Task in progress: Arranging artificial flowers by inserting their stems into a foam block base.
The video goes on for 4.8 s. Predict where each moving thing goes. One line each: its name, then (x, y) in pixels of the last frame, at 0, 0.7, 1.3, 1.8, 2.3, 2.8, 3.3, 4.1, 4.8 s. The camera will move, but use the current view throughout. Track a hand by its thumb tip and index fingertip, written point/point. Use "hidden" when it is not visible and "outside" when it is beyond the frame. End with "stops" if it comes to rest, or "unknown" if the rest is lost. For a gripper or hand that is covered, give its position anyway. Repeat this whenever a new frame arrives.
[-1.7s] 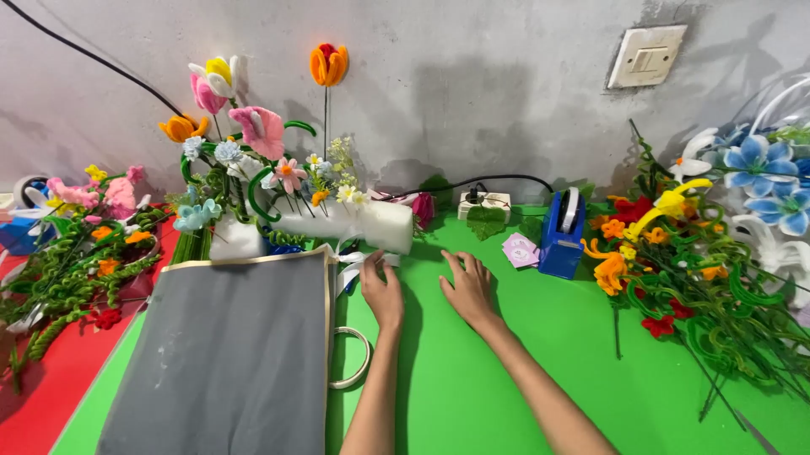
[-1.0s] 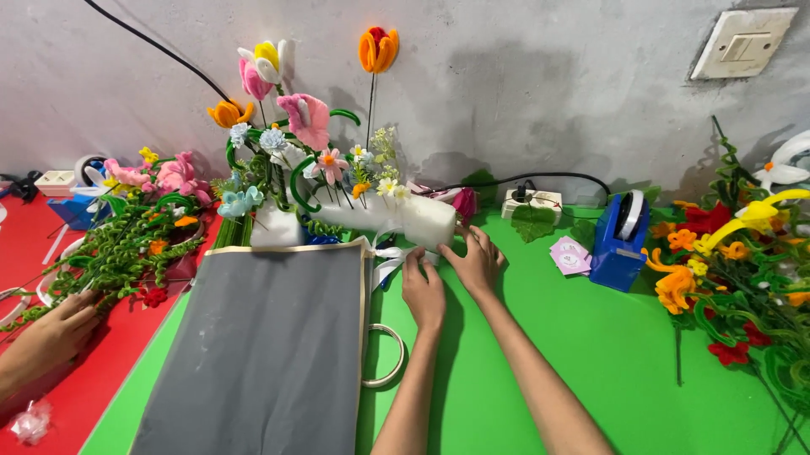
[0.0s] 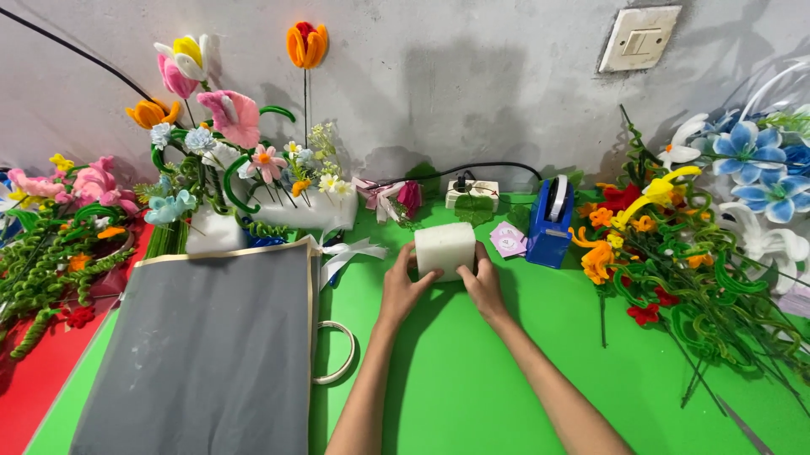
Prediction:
right hand: (459, 269)/(463, 239) (448, 266)/(457, 248) (448, 266)/(457, 249) (446, 268)/(458, 255) (443, 271)/(458, 247) (508, 272)/(499, 266) (643, 258)/(640, 243) (632, 255)/(637, 238) (636, 256)/(632, 226)

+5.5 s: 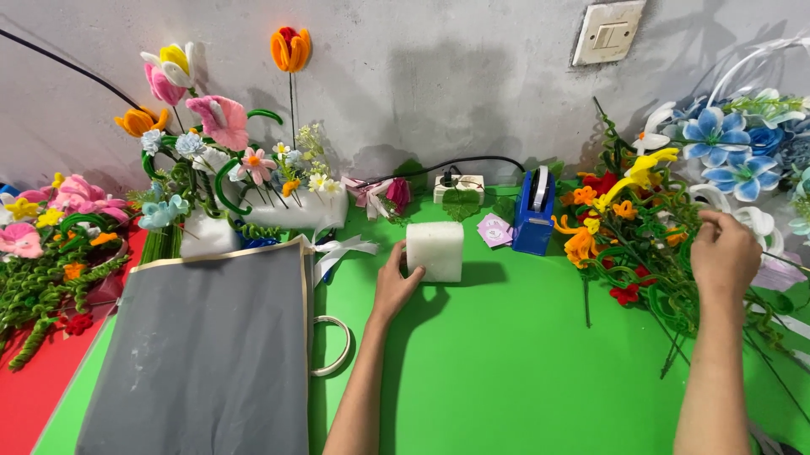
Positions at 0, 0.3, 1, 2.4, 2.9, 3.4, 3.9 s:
yellow pipe-cleaner flower: (642, 172) (644, 174) (658, 151) (641, 143) (595, 159) (567, 159) (569, 157)
right hand: (711, 225)/(700, 213) (699, 247)/(693, 233) (710, 234)/(706, 223) (679, 219)/(676, 209) (622, 229)/(617, 223) (603, 226)/(600, 219) (601, 226)/(598, 218)

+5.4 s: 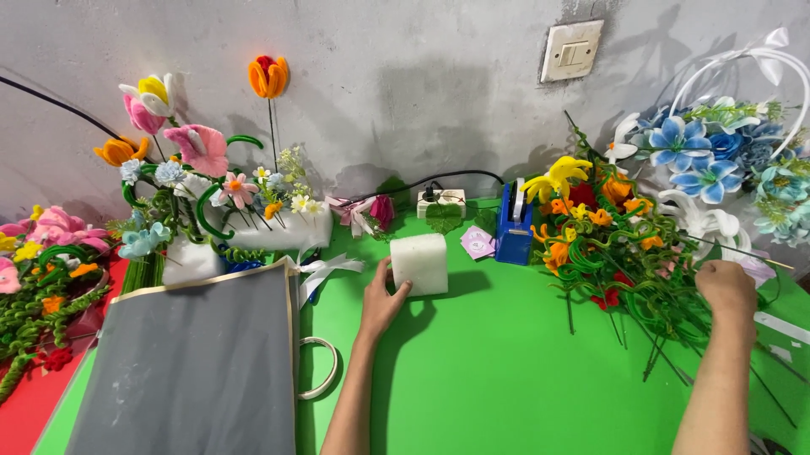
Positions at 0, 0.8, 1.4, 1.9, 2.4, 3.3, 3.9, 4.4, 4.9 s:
large white pipe-cleaner flower: (706, 225) (707, 221) (703, 208) (705, 188) (736, 157) (661, 191) (656, 205) stops
right hand: (710, 271)/(701, 289) (672, 273)/(678, 277) (668, 267)/(684, 267) (686, 253)/(706, 254) (723, 228)/(742, 229) (688, 262)/(691, 258) (679, 255)/(684, 253) (717, 314)/(712, 304) (697, 315)/(695, 300)

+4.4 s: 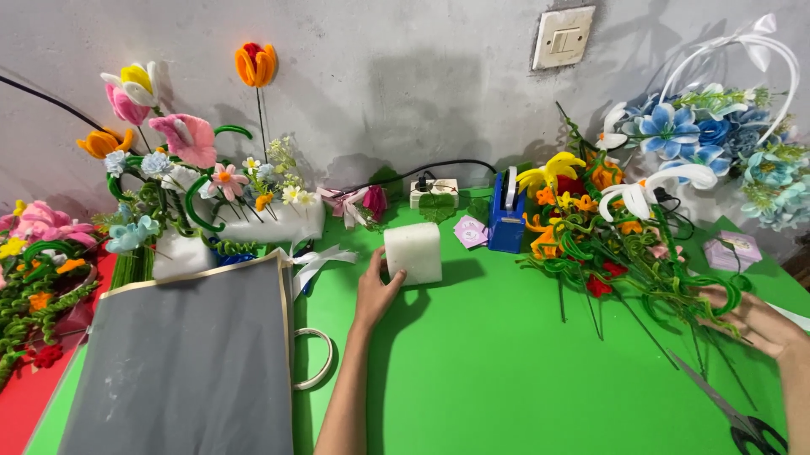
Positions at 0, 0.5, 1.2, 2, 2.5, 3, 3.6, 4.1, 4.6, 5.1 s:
large white pipe-cleaner flower: (648, 192) (646, 187) (653, 190) (661, 176) (673, 175) (683, 174) (719, 116) (770, 118) (661, 72) (497, 38)
right hand: (703, 298)/(699, 288) (685, 298)/(683, 284) (717, 293)/(724, 271) (752, 289)/(754, 255) unknown

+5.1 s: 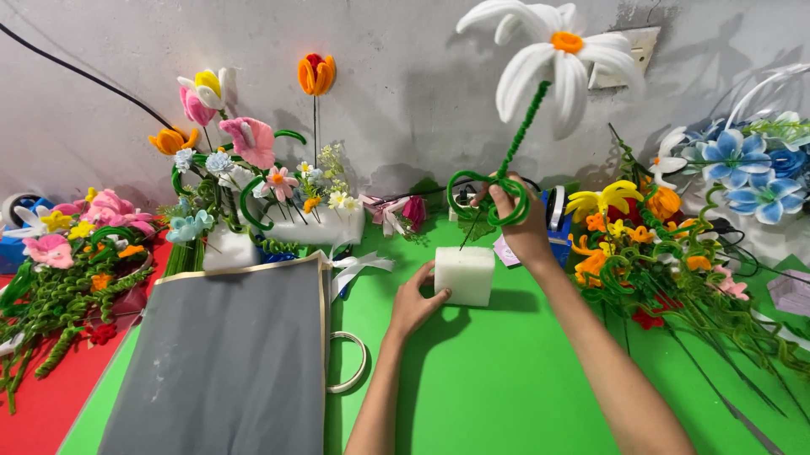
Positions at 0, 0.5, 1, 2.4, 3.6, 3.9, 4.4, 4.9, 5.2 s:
large white pipe-cleaner flower: (562, 56) (513, 59) (477, 96) (486, 133) (484, 150) (469, 148) (478, 151) (468, 130) (473, 133)
right hand: (487, 182)/(479, 186) (480, 188)/(475, 188) (463, 205)/(459, 208) (456, 228)/(469, 259) (463, 247)/(461, 244) (459, 248)/(460, 248) (469, 250)/(466, 251) (489, 248)/(482, 235) (477, 249)/(481, 241)

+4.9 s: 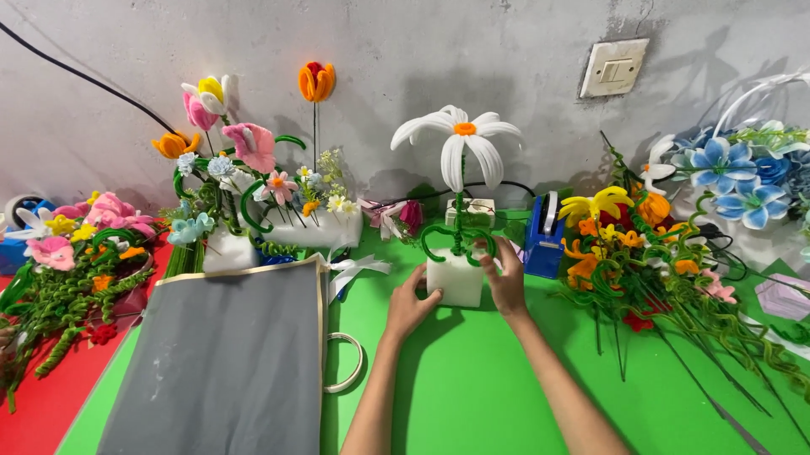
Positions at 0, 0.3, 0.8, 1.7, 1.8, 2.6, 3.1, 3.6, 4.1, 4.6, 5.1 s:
large white pipe-cleaner flower: (463, 138) (468, 140) (460, 139) (453, 163) (463, 169) (452, 159) (451, 163) (444, 158) (441, 156) (444, 160) (451, 154)
left hand: (442, 294)/(434, 264) (443, 294)/(434, 264) (444, 293)/(435, 263) (436, 265)/(421, 240) (435, 264)/(420, 247) (441, 265)/(416, 252) (442, 272)/(425, 251) (440, 273)/(421, 254) (440, 273)/(424, 254) stops
right hand: (483, 253)/(477, 240) (471, 254)/(476, 245) (465, 255)/(464, 241) (456, 262)/(454, 250) (455, 262)/(453, 251) (450, 266)/(449, 252) (468, 264)/(469, 247) (488, 252)/(474, 256) (477, 255)/(467, 258) (469, 256)/(460, 248) (479, 258)/(468, 241)

